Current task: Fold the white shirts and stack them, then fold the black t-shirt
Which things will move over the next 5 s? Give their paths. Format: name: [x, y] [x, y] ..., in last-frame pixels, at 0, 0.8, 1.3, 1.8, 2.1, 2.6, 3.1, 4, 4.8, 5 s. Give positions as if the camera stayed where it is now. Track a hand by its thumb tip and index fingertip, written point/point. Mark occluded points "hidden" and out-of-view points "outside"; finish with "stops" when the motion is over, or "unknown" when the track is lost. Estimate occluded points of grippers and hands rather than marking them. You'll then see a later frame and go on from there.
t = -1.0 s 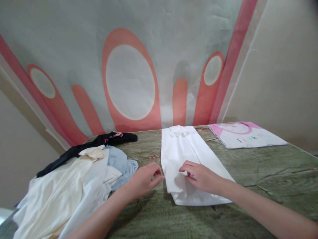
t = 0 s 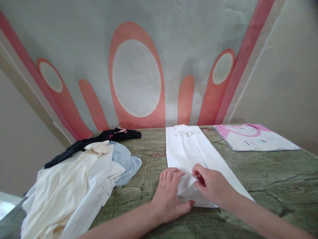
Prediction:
left hand: [188, 203]/[186, 176] [175, 195]/[185, 173] [177, 200]/[181, 200] [174, 205]/[178, 202] [174, 205]/[179, 200] [178, 163]/[181, 157] [181, 159]/[178, 148] [188, 155]/[181, 144] [212, 169]/[207, 162] [216, 175]/[210, 163]
right hand: [200, 181]/[196, 178] [203, 174]/[195, 173] [209, 187]/[199, 187] [186, 151]/[190, 155] [186, 150]/[190, 153] [188, 160]/[185, 154] [199, 192]/[187, 177] [183, 135]/[184, 134] [235, 165]/[229, 164] [238, 166]/[233, 165]

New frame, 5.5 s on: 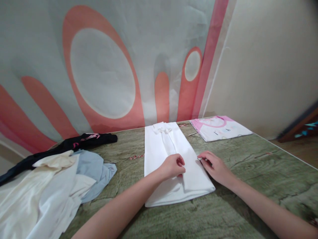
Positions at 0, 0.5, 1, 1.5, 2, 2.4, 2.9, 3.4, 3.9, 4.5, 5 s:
white shirt: [171, 158] [172, 156] [170, 158] [168, 158] [168, 160] [168, 159] [167, 163] [167, 148] stops
left hand: [182, 171]/[185, 166] [183, 173]/[184, 161] [183, 184]/[187, 173] [164, 196]/[171, 172] [144, 197]/[154, 195] [149, 195]/[161, 186] [148, 208]/[164, 205] [149, 147]/[153, 148] [148, 150]/[149, 142] [163, 166]/[162, 153] [169, 164]/[169, 153]
right hand: [202, 160]/[199, 160] [200, 167]/[192, 161] [195, 180]/[186, 163] [180, 168]/[173, 155] [210, 180]/[195, 178] [202, 180]/[192, 178] [205, 184]/[202, 189] [185, 142]/[181, 143] [186, 143]/[184, 139] [175, 158]/[169, 147] [175, 132]/[171, 129]

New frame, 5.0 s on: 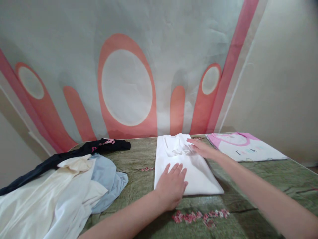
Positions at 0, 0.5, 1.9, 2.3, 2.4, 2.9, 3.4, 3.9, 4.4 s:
white shirt: [182, 162] [181, 164] [178, 161] [185, 155] [184, 155] [182, 157] [182, 156] [180, 157] [176, 168]
left hand: [186, 183]/[185, 170] [171, 179]/[177, 169] [161, 170]/[160, 158] [160, 154]/[160, 145] [160, 156]/[159, 146] [154, 190]/[153, 179] [159, 184]/[156, 174] [156, 165]/[156, 159] [176, 190]/[174, 183]
right hand: [192, 146]/[186, 142] [195, 150]/[193, 150] [193, 162]/[190, 153] [196, 165]/[196, 155] [197, 164]/[196, 156] [167, 185]/[161, 175] [171, 177]/[167, 169] [195, 162]/[198, 156] [181, 151]/[182, 147]

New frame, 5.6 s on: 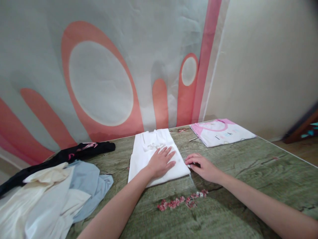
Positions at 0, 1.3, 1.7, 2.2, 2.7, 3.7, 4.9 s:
right hand: [193, 166]/[186, 167] [191, 173]/[185, 157] [195, 172]/[187, 159] [193, 172]/[187, 160] [194, 172]/[187, 177] [185, 164]/[176, 158] [149, 168]/[145, 158]

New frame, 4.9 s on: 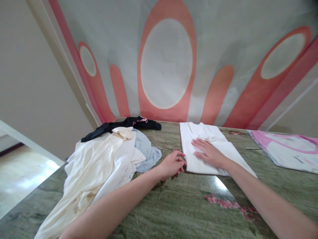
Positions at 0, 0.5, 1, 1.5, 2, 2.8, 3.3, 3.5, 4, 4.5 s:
left hand: [183, 166]/[186, 158] [188, 175]/[196, 156] [187, 173]/[194, 159] [181, 162]/[193, 157] [187, 163]/[192, 161] [188, 164]/[192, 171] [193, 171]/[200, 162] [207, 167]/[212, 158] [218, 166]/[220, 154] [216, 166]/[219, 155]

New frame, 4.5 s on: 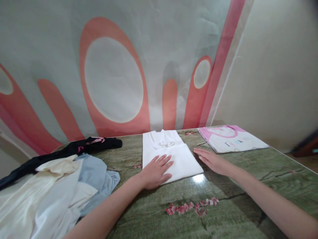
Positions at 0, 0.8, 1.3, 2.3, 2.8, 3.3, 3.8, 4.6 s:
white shirt: [167, 154] [164, 157] [165, 155] [161, 161] [160, 160] [160, 161] [158, 161] [169, 174]
left hand: [171, 177]/[175, 163] [186, 187]/[189, 172] [176, 174]/[179, 162] [138, 156]/[138, 153] [148, 163]/[150, 153] [157, 180]/[158, 162] [132, 204]/[142, 187] [147, 208]/[153, 198]
right hand: [201, 158]/[193, 152] [204, 175]/[195, 179] [201, 169]/[193, 166] [180, 152]/[179, 148] [175, 158]/[172, 151] [173, 169]/[170, 154] [191, 190]/[177, 176] [210, 204]/[199, 202]

